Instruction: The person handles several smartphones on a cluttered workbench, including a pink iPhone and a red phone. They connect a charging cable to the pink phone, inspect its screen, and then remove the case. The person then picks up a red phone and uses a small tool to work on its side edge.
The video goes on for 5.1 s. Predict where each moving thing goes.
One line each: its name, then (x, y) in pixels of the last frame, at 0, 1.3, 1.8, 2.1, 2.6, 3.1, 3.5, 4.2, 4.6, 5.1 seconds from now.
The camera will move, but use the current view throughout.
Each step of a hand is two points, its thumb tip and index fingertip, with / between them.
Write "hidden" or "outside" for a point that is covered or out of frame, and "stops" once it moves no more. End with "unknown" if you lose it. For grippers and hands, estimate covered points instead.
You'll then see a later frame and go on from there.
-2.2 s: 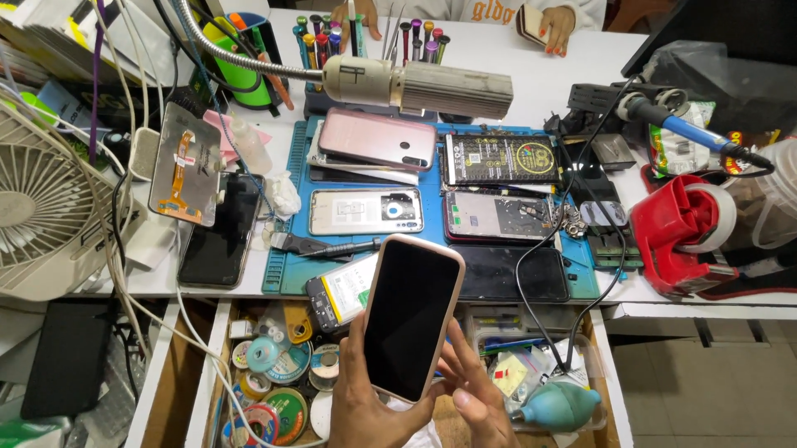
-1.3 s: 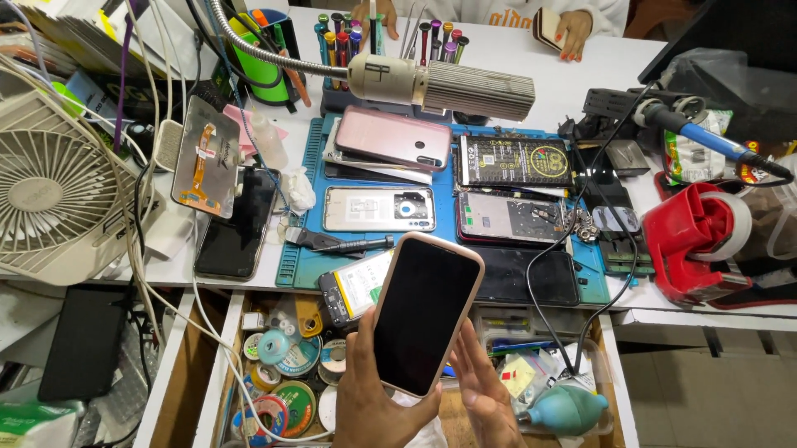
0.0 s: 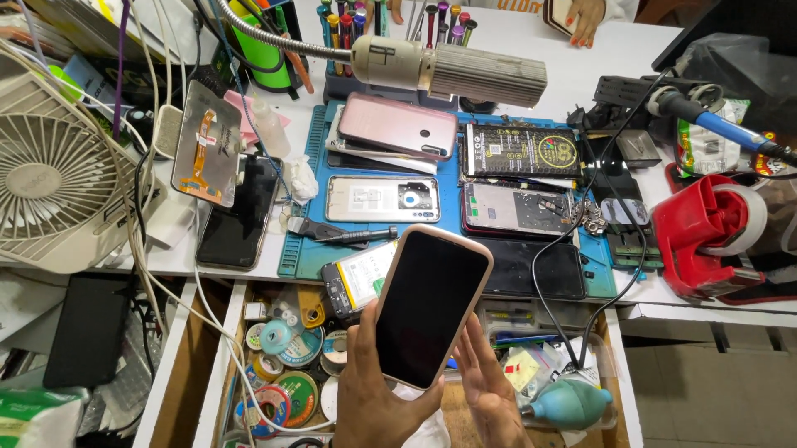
red smartphone with black screen: (428, 309) (443, 302) (445, 299) (444, 301) (442, 300) (450, 315) (440, 324) (430, 342) (416, 356) (409, 363)
peach-pink silicone phone case: (428, 309) (443, 302) (445, 299) (444, 301) (442, 300) (450, 315) (440, 324) (430, 342) (416, 356) (409, 363)
left hand: (441, 380)/(368, 302) (438, 385)/(371, 302) (438, 389)/(372, 303) (437, 388)/(371, 302) (437, 386)/(371, 301) (458, 401)/(397, 303) (400, 335)/(402, 316) (392, 351)/(407, 332) (373, 341)/(373, 291) (360, 320)/(369, 295)
right hand: (470, 393)/(471, 318) (473, 395)/(478, 310) (475, 394)/(483, 308) (472, 397)/(480, 307) (473, 392)/(480, 308) (467, 352)/(456, 309) (471, 351)/(447, 315) (467, 372)/(449, 356) (456, 381)/(435, 373) (448, 379)/(429, 373)

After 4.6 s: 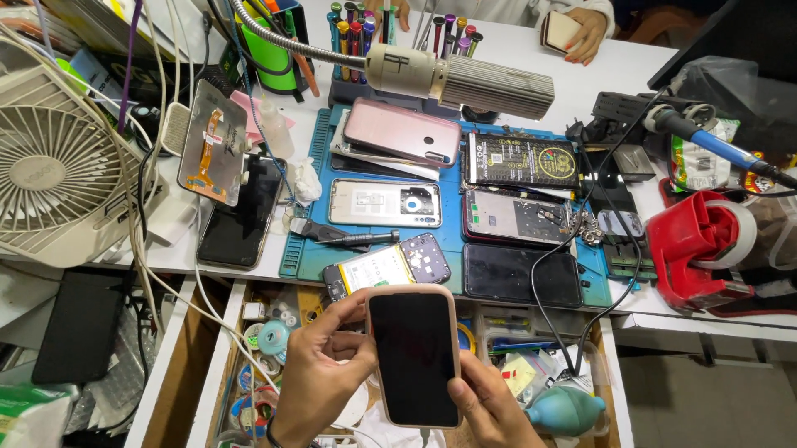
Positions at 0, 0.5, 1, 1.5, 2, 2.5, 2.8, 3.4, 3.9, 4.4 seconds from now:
red smartphone with black screen: (415, 356) (408, 363) (409, 369) (418, 374) (422, 355) (425, 356) (451, 333) (512, 331) (523, 335) (517, 339)
peach-pink silicone phone case: (415, 356) (408, 363) (409, 369) (418, 374) (422, 355) (425, 356) (451, 333) (512, 331) (523, 335) (517, 339)
white charging cable: (255, 367) (255, 367) (255, 367) (255, 367) (255, 367) (255, 367) (255, 367) (240, 391) (252, 388) (252, 392)
left hand: (373, 341)/(374, 291) (361, 319)/(370, 295) (355, 326)/(371, 308) (356, 341)/(370, 312) (350, 317)/(357, 318) (387, 337)/(394, 296) (398, 342)/(403, 308) (434, 383)/(418, 366) (443, 391)/(434, 381) (440, 391)/(416, 399)
right hand: (454, 382)/(432, 374) (446, 380)/(426, 374) (448, 381)/(427, 375) (458, 368)/(430, 360) (457, 362)/(439, 352) (454, 370)/(434, 337) (471, 359)/(467, 321) (507, 348)/(531, 308) (530, 347)/(544, 308) (527, 347)/(538, 304)

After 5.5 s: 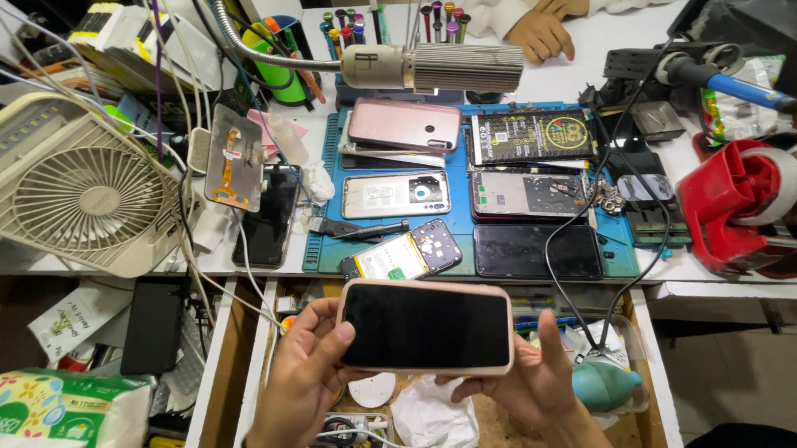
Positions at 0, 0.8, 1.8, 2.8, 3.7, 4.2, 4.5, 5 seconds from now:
red smartphone with black screen: (426, 327) (472, 340) (472, 347) (480, 337) (483, 351) (491, 364) (473, 351) (456, 324)
peach-pink silicone phone case: (426, 327) (464, 341) (470, 348) (478, 336) (481, 348) (491, 361) (493, 393) (486, 384)
white charging cable: (271, 324) (254, 397) (264, 390) (267, 383) stops
left hand: (348, 329)/(350, 310) (402, 368)/(406, 355) (396, 373)/(412, 373) (406, 367)/(428, 356) (429, 389)/(457, 379) (440, 395)/(462, 400) (425, 368)/(421, 352) (486, 358)/(401, 294)
right hand: (550, 316)/(452, 316) (510, 323)/(517, 295) (506, 320)/(498, 296) (514, 308)/(505, 290) (515, 304)/(464, 304) (548, 305)/(480, 274) (530, 306)/(479, 277) (539, 315)/(480, 284)

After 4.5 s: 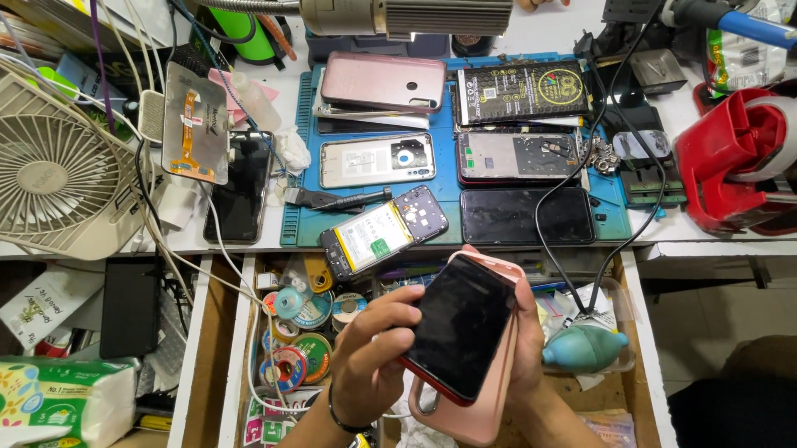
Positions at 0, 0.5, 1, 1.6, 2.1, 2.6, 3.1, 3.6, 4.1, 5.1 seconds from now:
red smartphone with black screen: (458, 329) (439, 304) (367, 309) (328, 366) (340, 357) (340, 360) (332, 375) (412, 329) (394, 314) (377, 318)
peach-pink silicone phone case: (479, 373) (472, 362) (493, 320) (547, 100) (517, 81) outside stops
left hand: (406, 350)/(401, 334) (471, 339)/(377, 274) (318, 322)/(294, 232) (272, 378)/(280, 277) (295, 368)/(294, 276) (298, 370)/(293, 278) (287, 409)/(285, 264) (341, 347)/(362, 240) (378, 337)/(341, 251) (373, 333)/(344, 260)
right hand: (519, 279)/(466, 249) (529, 287)/(468, 255) (537, 282)/(496, 234) (578, 106)/(583, 94) (588, 67)/(552, 61) (632, 61)/(602, 101) (440, 301)/(368, 330) (460, 316)/(392, 366) (419, 349)/(384, 326) (392, 366)/(393, 308)

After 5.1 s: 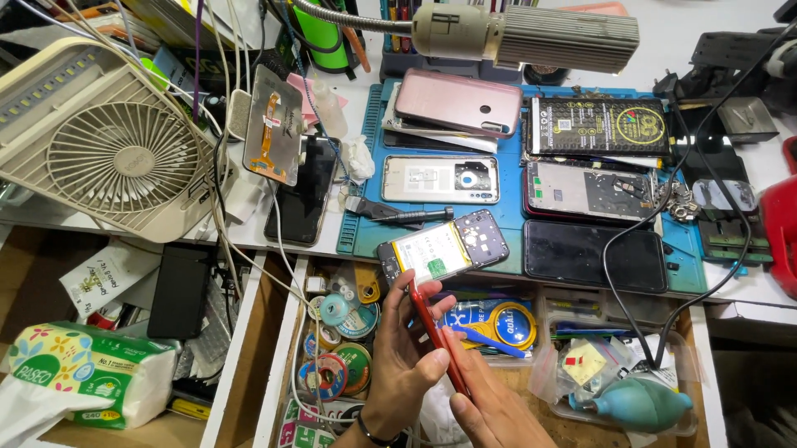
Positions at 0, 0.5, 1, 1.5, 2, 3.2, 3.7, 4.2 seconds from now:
left hand: (441, 355)/(411, 274) (436, 359)/(414, 275) (438, 359)/(413, 276) (440, 355)/(412, 275) (438, 357)/(412, 273) (443, 351)/(412, 273) (445, 352)/(415, 274) (470, 388)/(395, 266)
right hand: (451, 391)/(447, 329) (446, 388)/(447, 328) (451, 391)/(447, 329) (450, 389)/(446, 327) (448, 389)/(445, 327) (448, 388)/(444, 325) (450, 390)/(445, 325) (470, 381)/(451, 319)

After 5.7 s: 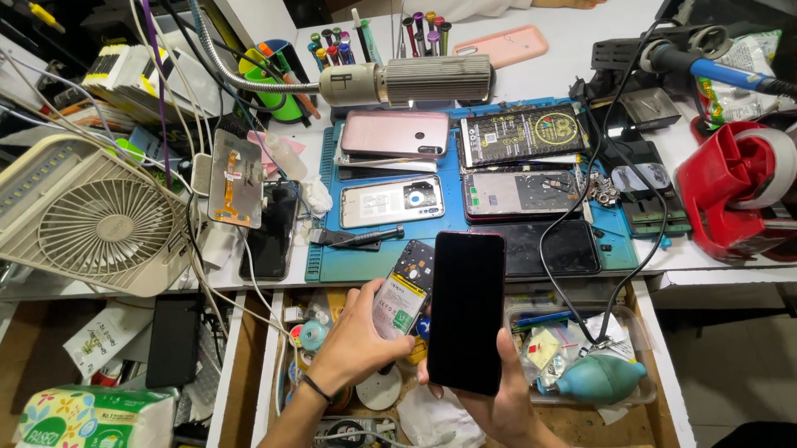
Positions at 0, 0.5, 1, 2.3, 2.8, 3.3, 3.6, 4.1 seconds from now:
red smartphone with black screen: (467, 312) (460, 312) (473, 306) hidden hidden (439, 331) (445, 323) (450, 321)
backless phone with exposed white battery: (402, 296) (391, 331) (338, 305) (402, 197) stops
left hand: (412, 340)/(386, 282) (380, 329)/(390, 308) (317, 310)/(367, 296) (384, 229)/(389, 197) (388, 232)/(396, 194) (390, 229)/(400, 195) (392, 226)/(403, 191) (394, 227)/(408, 187)
right hand: (505, 327)/(433, 328) (500, 321)/(429, 331) (513, 320)/(446, 290) unknown

